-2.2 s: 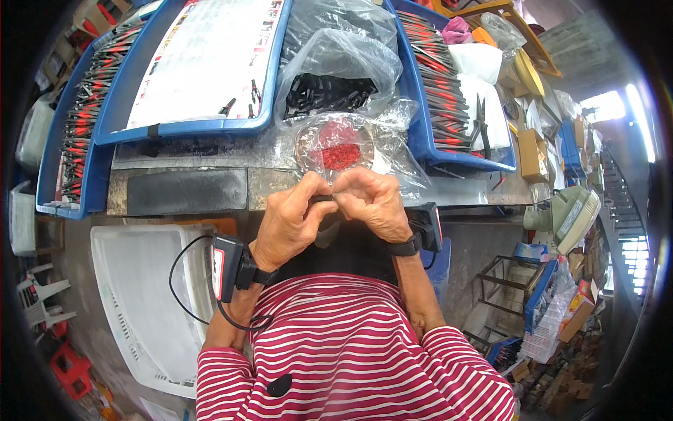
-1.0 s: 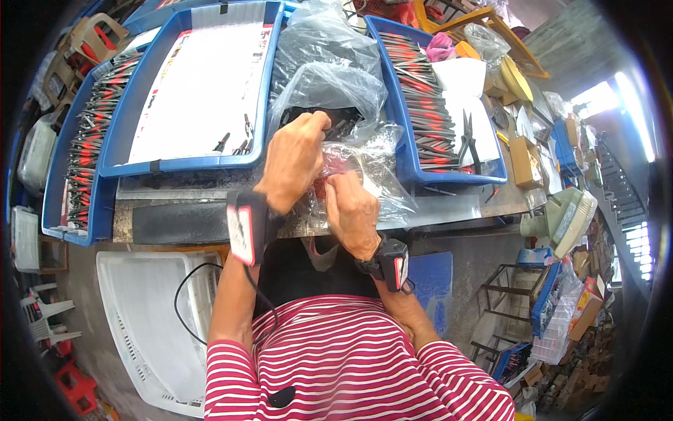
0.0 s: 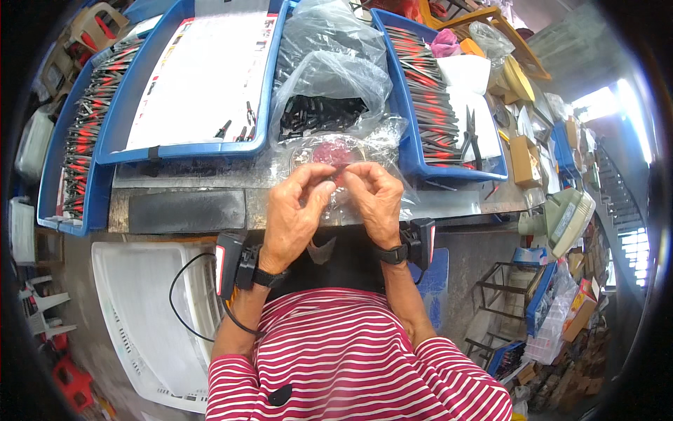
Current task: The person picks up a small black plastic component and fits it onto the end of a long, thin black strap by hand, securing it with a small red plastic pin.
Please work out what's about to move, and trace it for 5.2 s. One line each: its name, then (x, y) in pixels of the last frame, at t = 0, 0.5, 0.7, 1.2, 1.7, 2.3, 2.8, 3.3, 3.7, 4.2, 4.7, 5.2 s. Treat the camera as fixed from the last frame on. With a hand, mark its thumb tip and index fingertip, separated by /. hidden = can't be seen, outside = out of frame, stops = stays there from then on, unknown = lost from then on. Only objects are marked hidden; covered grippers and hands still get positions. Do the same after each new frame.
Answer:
small black plastic component: (334, 175) (335, 185) (334, 187) (331, 186) (332, 182) (330, 188) (322, 200) (323, 207) (282, 150) hidden hidden hidden
left hand: (328, 183)/(330, 172) (329, 196)/(332, 184) (329, 196)/(335, 180) (327, 197)/(334, 172) (327, 192)/(329, 170) (325, 193)/(331, 176) (320, 205)/(326, 192) (324, 211)/(325, 202) (282, 156)/(281, 141) (238, 104)/(242, 90) (320, 121)/(320, 109) (319, 114)/(316, 103)
right hand: (348, 174)/(347, 170) (344, 184)/(344, 177) (343, 187)/(343, 179) (338, 187)/(341, 179) (338, 189)/(339, 175) (354, 185)/(350, 177) (345, 198)/(342, 191) (335, 207)/(333, 198) (352, 182)/(352, 173) (330, 183)/(333, 177) (329, 181)/(332, 176) (345, 176)/(347, 176)

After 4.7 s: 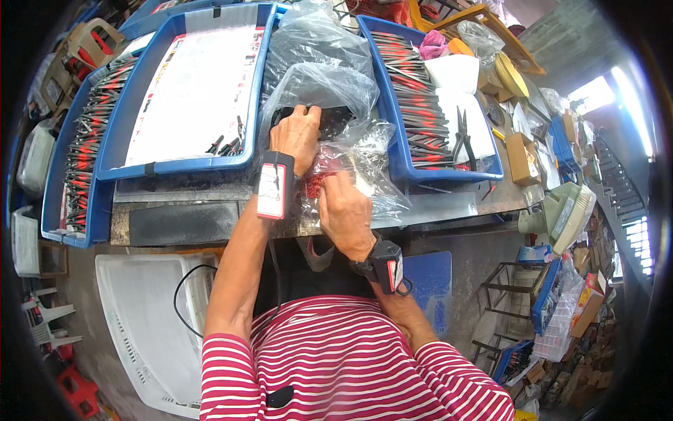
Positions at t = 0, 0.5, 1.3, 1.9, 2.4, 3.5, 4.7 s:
small black plastic component: hidden (308, 120) (328, 188) (322, 197) (318, 204) (319, 194) (312, 222)
left hand: (311, 131)/(310, 119) (308, 125)/(304, 114) (315, 193)/(318, 185) (318, 206)/(316, 200) (320, 207)/(319, 199) (314, 202)/(317, 188) (322, 225)/(313, 214)
right hand: (321, 190)/(324, 185) (337, 185)/(338, 184) (341, 182)/(339, 180) (330, 195)/(334, 186) (326, 199)/(330, 194) (334, 201)/(332, 193) (325, 220)/(323, 211)

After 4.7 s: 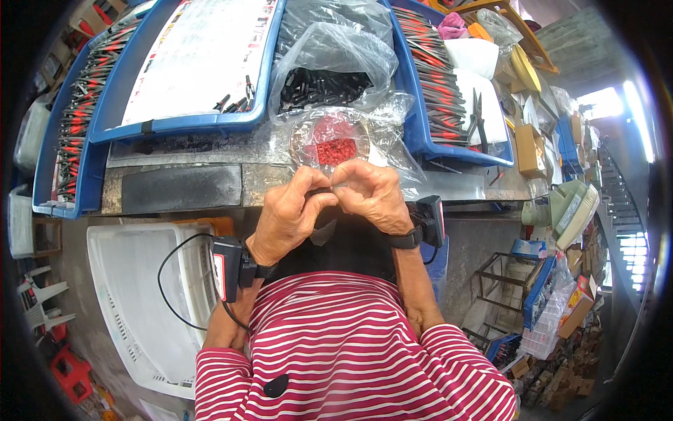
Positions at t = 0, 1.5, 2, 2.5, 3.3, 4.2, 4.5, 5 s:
small black plastic component: hidden hidden hidden (309, 94) (339, 169) (333, 170) (334, 168) (329, 157)
left hand: (332, 194)/(324, 181) (321, 93)/(319, 78) (317, 98)/(322, 79) (307, 104)/(313, 84) (334, 181)/(340, 163) (330, 179)/(332, 160) (336, 179)/(337, 153) (329, 167)/(327, 142)
right hand: (334, 189)/(333, 180) (343, 157)/(347, 154) (354, 155)/(355, 154) (353, 149)/(351, 146) (358, 153)/(351, 149) (342, 163)/(343, 156) (343, 162)/(346, 156) (340, 169)/(337, 147)

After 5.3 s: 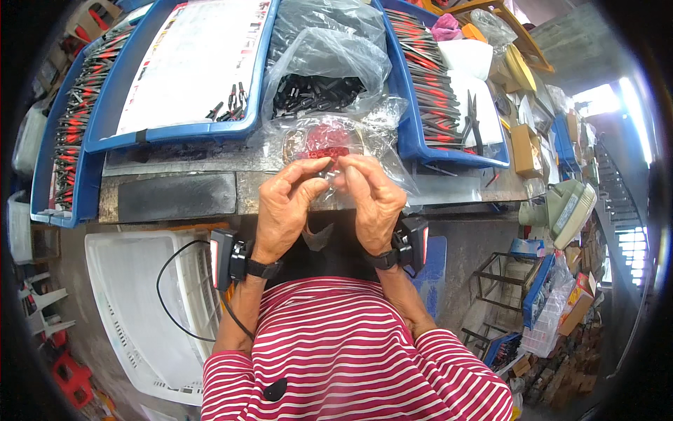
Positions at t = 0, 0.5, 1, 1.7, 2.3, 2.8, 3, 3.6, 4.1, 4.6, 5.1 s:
small black plastic component: (325, 171) (320, 184) (314, 194) (278, 129) (241, 80) stops
small black plastic component: hidden hidden hidden hidden hidden hidden hidden (327, 159) (299, 153) (326, 179) (322, 180)
left hand: (325, 181)/(328, 162) (311, 193)/(324, 175) (309, 202)/(306, 190) (274, 137)/(271, 125) (291, 85)/(297, 74) (330, 88)/(321, 89) (325, 90)/(317, 90) (317, 169)/(309, 164) (301, 154)/(303, 146) (319, 177)/(318, 174) (313, 181)/(321, 174)
right hand: (350, 171)/(343, 160) (339, 182)/(337, 175) (332, 194)/(332, 184) (339, 166)/(340, 153) (325, 169)/(330, 167) (329, 169)/(331, 167) (334, 169)/(339, 168) (360, 154)/(360, 153) (337, 169)/(335, 167) (335, 169)/(332, 168) (334, 177)/(333, 173)

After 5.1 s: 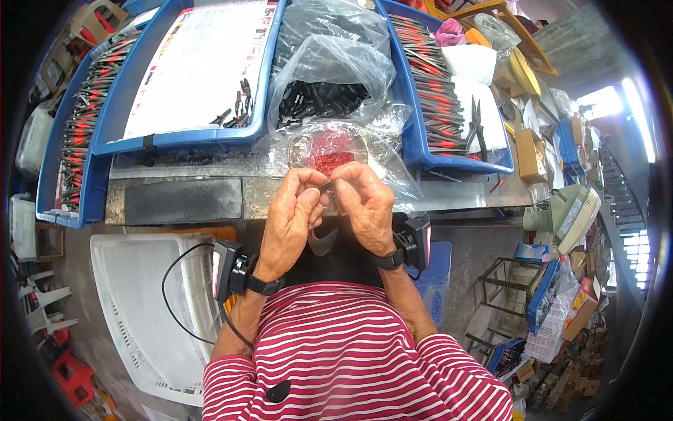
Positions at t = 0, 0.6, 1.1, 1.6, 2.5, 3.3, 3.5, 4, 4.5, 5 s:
small black plastic component: (326, 186) (326, 185) (329, 187) (328, 169) (313, 201) (302, 174) (227, 100) hidden hidden hidden
left hand: (316, 187)/(325, 180) (318, 190)/(328, 174) (323, 191)/(332, 175) (319, 177)/(326, 163) (316, 204)/(312, 183) (297, 176)/(297, 159) (227, 107)/(226, 98) (247, 89)/(253, 75) (325, 111)/(325, 96) (318, 103)/(319, 80)
right hand: (337, 183)/(337, 180) (336, 187)/(338, 181) (333, 189)/(340, 181) (331, 193)/(336, 171) (337, 202)/(337, 191) (334, 192)/(332, 178) (346, 172)/(344, 164) (326, 173)/(333, 171) (326, 175)/(331, 170) (340, 164)/(343, 165)

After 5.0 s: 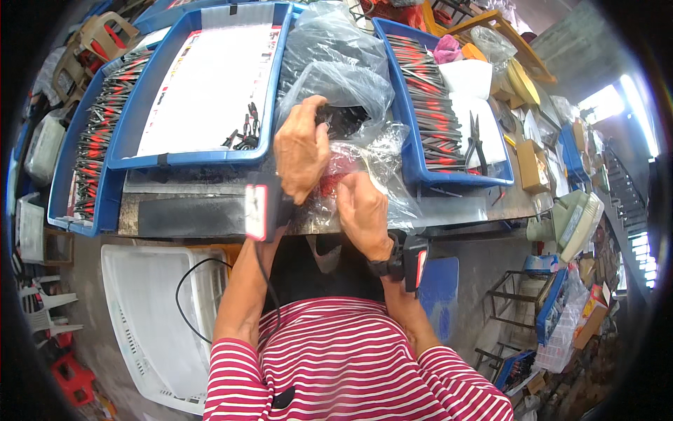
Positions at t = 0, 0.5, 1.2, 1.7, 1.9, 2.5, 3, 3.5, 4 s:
small black plastic component: (323, 114) (313, 168) (315, 193) (334, 197) (336, 200) (335, 196) (347, 184) (355, 180) (349, 178)
left hand: (321, 125)/(321, 103) (312, 177)/(309, 159) (314, 200)/(314, 186) (330, 205)/(333, 192) (331, 207)/(335, 193) (328, 205)/(332, 189) (343, 193)/(345, 170) (354, 190)/(354, 167) (343, 183)/(345, 165)
right hand: (344, 183)/(347, 183) (350, 182)/(349, 184) (346, 186)/(343, 177) (348, 187)/(343, 183) (351, 187)/(344, 184) (349, 186)/(342, 184) (356, 180)/(357, 174) (360, 177)/(364, 175) (358, 188)/(360, 181)

